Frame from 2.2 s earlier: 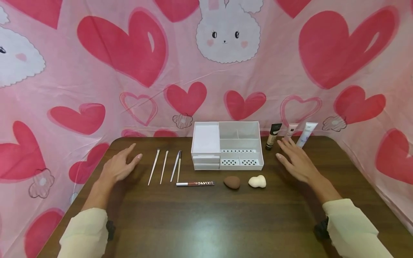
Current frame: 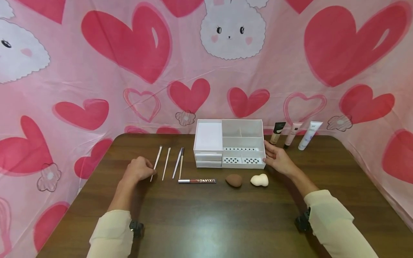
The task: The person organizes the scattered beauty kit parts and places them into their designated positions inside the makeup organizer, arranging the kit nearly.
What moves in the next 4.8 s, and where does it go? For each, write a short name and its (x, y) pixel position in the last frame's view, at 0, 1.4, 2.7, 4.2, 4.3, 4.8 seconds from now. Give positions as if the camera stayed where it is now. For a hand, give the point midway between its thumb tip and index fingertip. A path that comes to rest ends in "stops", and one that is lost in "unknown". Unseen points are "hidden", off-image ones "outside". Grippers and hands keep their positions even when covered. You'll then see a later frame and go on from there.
white makeup brush with wide tip: (156, 163) (156, 163) (163, 153) (185, 134) (187, 132) (199, 126)
left hand: (152, 173) (152, 175) (160, 163) (183, 144) (186, 143) (197, 137)

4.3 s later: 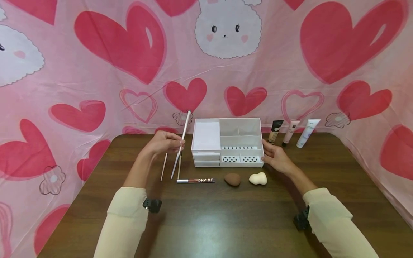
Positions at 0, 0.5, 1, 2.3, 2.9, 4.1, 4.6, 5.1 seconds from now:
white makeup brush with wide tip: (184, 132) (196, 126) (204, 126) (215, 129) (216, 132) stops
left hand: (183, 143) (195, 137) (204, 135) (213, 143) (214, 144) (214, 143) (207, 137) (199, 135)

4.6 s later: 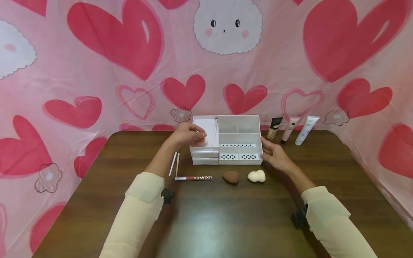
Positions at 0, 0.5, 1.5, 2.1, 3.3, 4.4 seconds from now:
left hand: (205, 136) (198, 134) (182, 139) (171, 141) (161, 160) (161, 164)

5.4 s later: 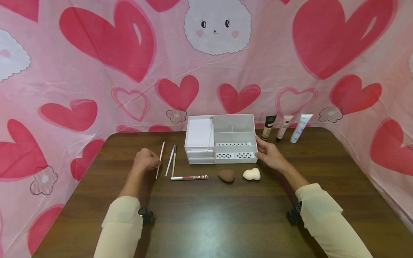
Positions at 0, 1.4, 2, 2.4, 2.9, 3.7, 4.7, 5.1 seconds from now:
thin pale pink makeup brush: (160, 160) (173, 139) (182, 133) (189, 128) (195, 125) (204, 129) (207, 133) (208, 132)
left hand: (158, 164) (172, 144) (181, 137) (189, 131) (195, 127) (203, 132) (206, 136) (206, 136)

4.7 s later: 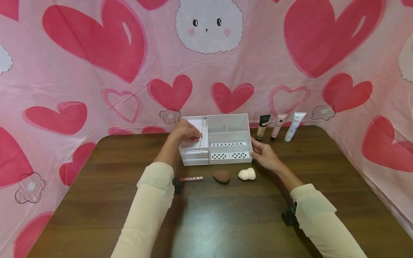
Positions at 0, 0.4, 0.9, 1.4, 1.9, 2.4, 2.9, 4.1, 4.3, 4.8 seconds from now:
left hand: (200, 137) (200, 136) (199, 137) (192, 136) (184, 134) (169, 137) (161, 147) (160, 166) stops

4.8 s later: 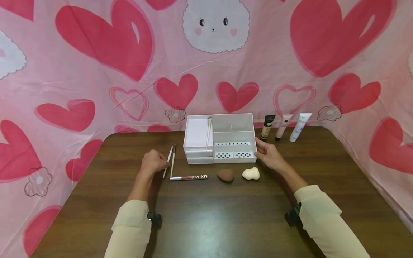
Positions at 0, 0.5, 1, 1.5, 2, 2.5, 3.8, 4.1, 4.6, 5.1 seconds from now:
lavender makeup brush: (168, 161) (167, 161) (166, 160) (167, 157) (169, 152) (173, 143) (185, 130) (189, 128) (191, 127) (197, 128)
left hand: (166, 166) (166, 165) (165, 165) (165, 162) (168, 157) (172, 146) (185, 132) (188, 131) (191, 131) (196, 132)

